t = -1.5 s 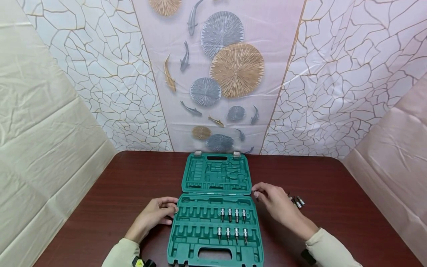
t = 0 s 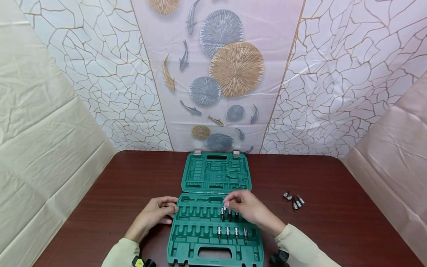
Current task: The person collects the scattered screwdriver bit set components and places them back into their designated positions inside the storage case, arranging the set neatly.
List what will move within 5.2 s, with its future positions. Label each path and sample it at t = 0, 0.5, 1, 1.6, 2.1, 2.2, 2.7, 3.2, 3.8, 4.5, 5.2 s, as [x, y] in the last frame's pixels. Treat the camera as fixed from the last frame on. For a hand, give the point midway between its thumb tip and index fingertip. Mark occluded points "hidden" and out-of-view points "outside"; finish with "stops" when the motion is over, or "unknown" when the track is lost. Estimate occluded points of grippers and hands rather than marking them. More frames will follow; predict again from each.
chrome socket bit with dark tip: [225, 209] [217, 212] stops
right hand: [228, 203] [222, 206] [220, 206] [222, 206] [221, 206] [222, 206] [235, 199] [247, 197] [267, 197] [287, 197] [287, 195]

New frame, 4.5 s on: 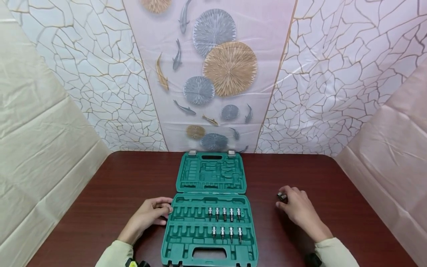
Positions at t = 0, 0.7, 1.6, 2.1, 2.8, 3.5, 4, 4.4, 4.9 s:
chrome socket bit with dark tip: [280, 194] [278, 194] [268, 195] [262, 200] [252, 206] [237, 213] [225, 217] [216, 221] [209, 226]
right hand: [281, 196] [282, 194] [272, 195] [265, 199] [254, 205] [240, 209] [228, 211] [220, 214] [211, 221]

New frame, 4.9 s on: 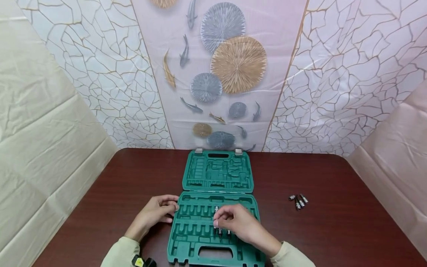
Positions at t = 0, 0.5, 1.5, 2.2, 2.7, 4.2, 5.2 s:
chrome socket bit with dark tip: [216, 226] [211, 231] stops
right hand: [218, 221] [214, 224] [216, 226] [219, 222] [238, 215] [306, 205] [295, 204]

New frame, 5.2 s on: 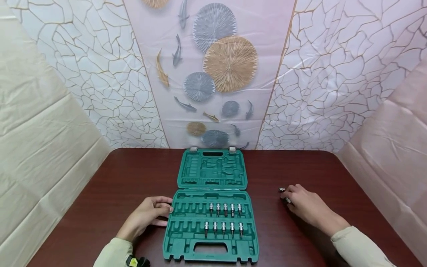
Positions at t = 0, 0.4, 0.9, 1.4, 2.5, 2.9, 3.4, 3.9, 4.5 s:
chrome socket bit with dark tip: [288, 200] [282, 202] [273, 200] [264, 198] [240, 205] [228, 207] [217, 208] [211, 207] [205, 208]
right hand: [287, 200] [284, 201] [279, 197] [266, 197] [241, 202] [230, 203] [220, 202] [214, 201] [209, 203]

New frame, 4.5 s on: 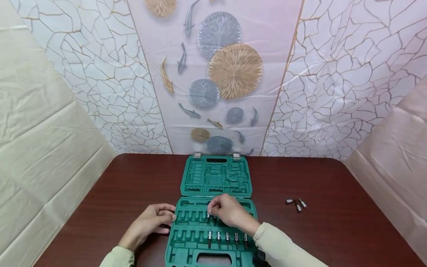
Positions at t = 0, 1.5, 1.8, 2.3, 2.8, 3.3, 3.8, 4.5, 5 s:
chrome socket bit with thin tip: [303, 203] [303, 203] [303, 203] [303, 203] [302, 204] [301, 205] [300, 205] [293, 199] [277, 201]
right hand: [212, 211] [222, 207] [239, 202] [262, 206] [285, 204] [298, 204] [299, 203] [297, 197] [280, 199]

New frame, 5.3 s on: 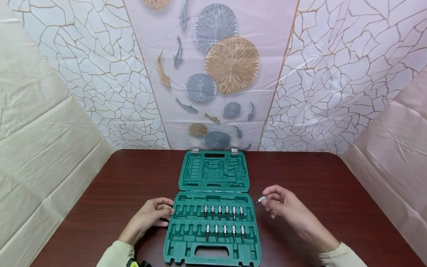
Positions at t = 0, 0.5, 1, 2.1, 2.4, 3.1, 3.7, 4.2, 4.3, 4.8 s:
chrome socket bit with thin tip: [260, 200] [240, 205] [221, 212] [199, 229] stops
chrome socket bit with brown tip: [294, 202] [294, 202] [294, 202] [294, 202] [294, 202] [294, 202] hidden hidden hidden [270, 212]
right hand: [265, 198] [243, 199] [224, 205] [204, 222] [203, 224] [206, 217] [237, 204] [260, 205] [264, 206] [269, 213]

